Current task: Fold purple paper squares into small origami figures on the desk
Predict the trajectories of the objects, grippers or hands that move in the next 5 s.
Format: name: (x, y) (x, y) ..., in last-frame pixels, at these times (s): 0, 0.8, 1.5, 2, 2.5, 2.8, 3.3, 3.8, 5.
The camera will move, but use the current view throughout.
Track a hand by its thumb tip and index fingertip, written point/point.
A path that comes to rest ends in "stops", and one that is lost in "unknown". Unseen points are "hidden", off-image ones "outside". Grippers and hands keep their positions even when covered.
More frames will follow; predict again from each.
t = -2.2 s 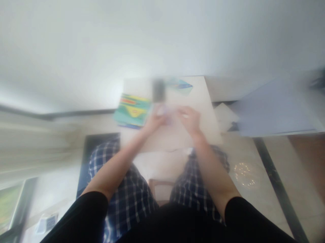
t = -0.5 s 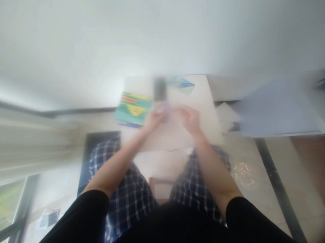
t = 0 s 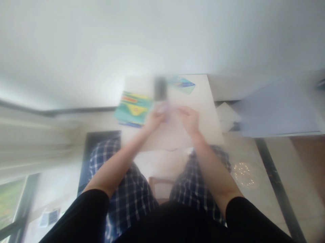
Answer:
left hand: (169, 112)/(166, 104) (167, 111)/(163, 103) (170, 113)/(166, 105) (168, 113)/(164, 101) (163, 109)/(159, 114) (164, 109)/(162, 114) (164, 108)/(161, 109) (162, 106)/(161, 107) (164, 108)/(164, 111)
right hand: (175, 111)/(174, 108) (175, 110)/(175, 102) (177, 109)/(175, 109) (173, 110)/(173, 109) (172, 112)/(168, 112) (173, 111)/(170, 110) (172, 109)/(172, 109) (171, 110)/(169, 109) (170, 113)/(167, 112)

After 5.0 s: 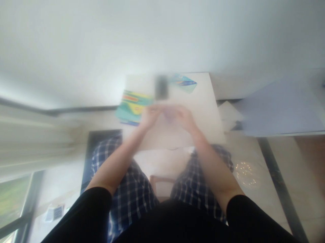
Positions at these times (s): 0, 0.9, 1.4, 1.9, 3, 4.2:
purple origami figure: (169, 113) (169, 109) (169, 109) (177, 107) (205, 100) (203, 102)
left hand: (165, 106)/(165, 110) (165, 111)/(165, 108) (167, 112)/(166, 109) (160, 107)/(161, 102) (159, 112)/(162, 109) (147, 121)/(149, 114)
right hand: (171, 112)/(168, 110) (175, 109)/(171, 109) (175, 109)/(172, 109) (183, 108)/(181, 106) (188, 105)/(187, 99) (154, 120)/(153, 123)

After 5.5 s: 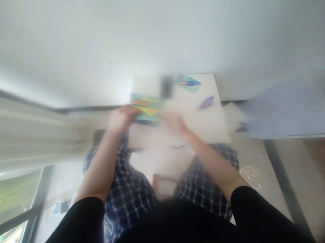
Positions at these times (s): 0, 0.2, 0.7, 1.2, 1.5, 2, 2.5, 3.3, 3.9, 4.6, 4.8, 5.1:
teal and yellow patterned paper sheet: (146, 107) (146, 108) (144, 109) (160, 104) (172, 102) (171, 100) (171, 101) (167, 99) (167, 104) (173, 95) (173, 94) (168, 96)
left hand: (134, 115)/(141, 114) (134, 120)/(138, 120) (133, 121)/(137, 118) (152, 105)/(148, 95) (164, 104)/(160, 101) (164, 106)/(161, 103) (160, 104)/(161, 103) unknown
right hand: (164, 118)/(158, 116) (161, 121)/(154, 119) (161, 117)/(157, 117) (179, 97)/(177, 98) (187, 94)/(185, 92) (177, 105)/(179, 98) (179, 104)/(179, 100) (174, 103)/(176, 99) (175, 104)/(176, 109) (174, 105)/(176, 108) (175, 102)/(177, 105) (171, 105)/(171, 107)

